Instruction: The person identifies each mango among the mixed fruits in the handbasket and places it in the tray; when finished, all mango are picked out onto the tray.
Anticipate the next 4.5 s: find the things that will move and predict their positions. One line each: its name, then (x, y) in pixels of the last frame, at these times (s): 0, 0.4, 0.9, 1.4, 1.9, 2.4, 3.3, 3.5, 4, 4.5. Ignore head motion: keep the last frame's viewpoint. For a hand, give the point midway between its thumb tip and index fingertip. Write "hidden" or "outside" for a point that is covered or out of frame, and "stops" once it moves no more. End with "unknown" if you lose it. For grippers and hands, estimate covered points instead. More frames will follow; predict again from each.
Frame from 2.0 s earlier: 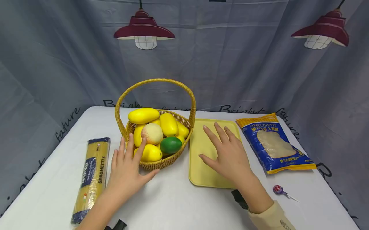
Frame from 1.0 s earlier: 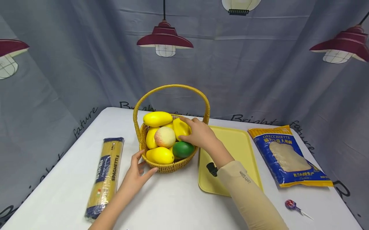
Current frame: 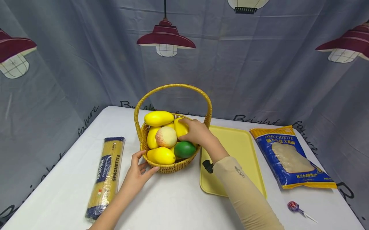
yellow mango: (181, 128) (186, 123) (208, 125) (228, 128) (217, 137) (214, 136) (213, 133) stops
right hand: (182, 129) (187, 125) (209, 129) (230, 129) (221, 135) (216, 134) (214, 132) (214, 131) (215, 131) (222, 128)

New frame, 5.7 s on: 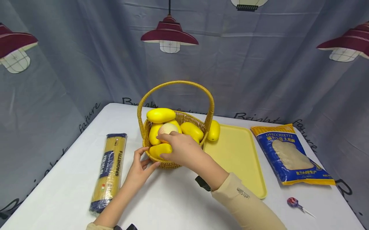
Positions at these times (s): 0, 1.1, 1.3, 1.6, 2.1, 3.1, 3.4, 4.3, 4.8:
yellow mango: (161, 151) (157, 153) (157, 153) (157, 153) (156, 151) (156, 150) (158, 150) (218, 129) (235, 132)
right hand: (162, 148) (161, 155) (162, 155) (161, 156) (161, 149) (161, 153) (163, 152) (225, 129) (246, 131)

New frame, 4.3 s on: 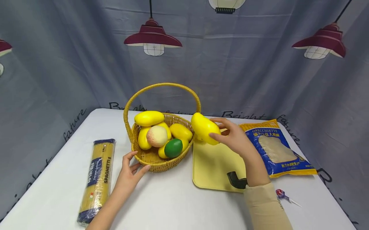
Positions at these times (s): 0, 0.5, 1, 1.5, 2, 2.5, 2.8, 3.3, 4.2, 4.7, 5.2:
yellow mango: (206, 128) (223, 130) (219, 131) stops
yellow mango: (173, 149) (173, 149) (173, 149) (173, 149) (173, 149) (173, 149) (173, 149) (173, 149) (170, 149) (174, 145) (188, 135)
right hand: (213, 128) (233, 129) (228, 130) (225, 128) (225, 129) (230, 127) (226, 123) (185, 139) (174, 148) (178, 145) (192, 137)

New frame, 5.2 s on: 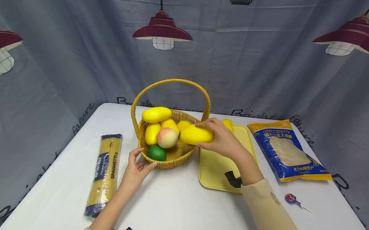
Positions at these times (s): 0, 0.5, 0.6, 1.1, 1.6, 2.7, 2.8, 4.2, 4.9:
yellow mango: (197, 134) (243, 122) (246, 123) (246, 129) (244, 130) (242, 132) stops
right hand: (200, 136) (248, 122) (251, 122) (254, 128) (251, 128) (250, 122) (250, 118) (189, 125) (187, 127)

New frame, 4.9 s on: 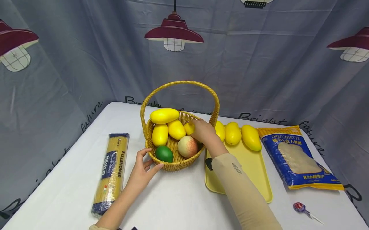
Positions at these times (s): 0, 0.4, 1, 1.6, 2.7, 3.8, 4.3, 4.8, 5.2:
yellow mango: (190, 129) (190, 129) (191, 122) (201, 128) (220, 158) (216, 160) (214, 164) stops
right hand: (193, 129) (193, 129) (194, 123) (205, 126) (224, 151) (222, 152) (205, 129) (180, 110) (176, 111)

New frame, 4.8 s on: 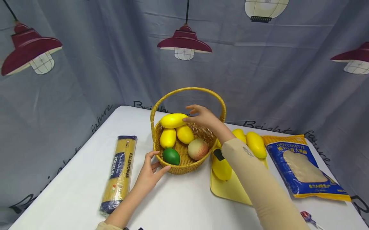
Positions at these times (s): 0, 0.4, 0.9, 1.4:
right hand: (187, 114) (183, 116) (179, 117) (179, 121)

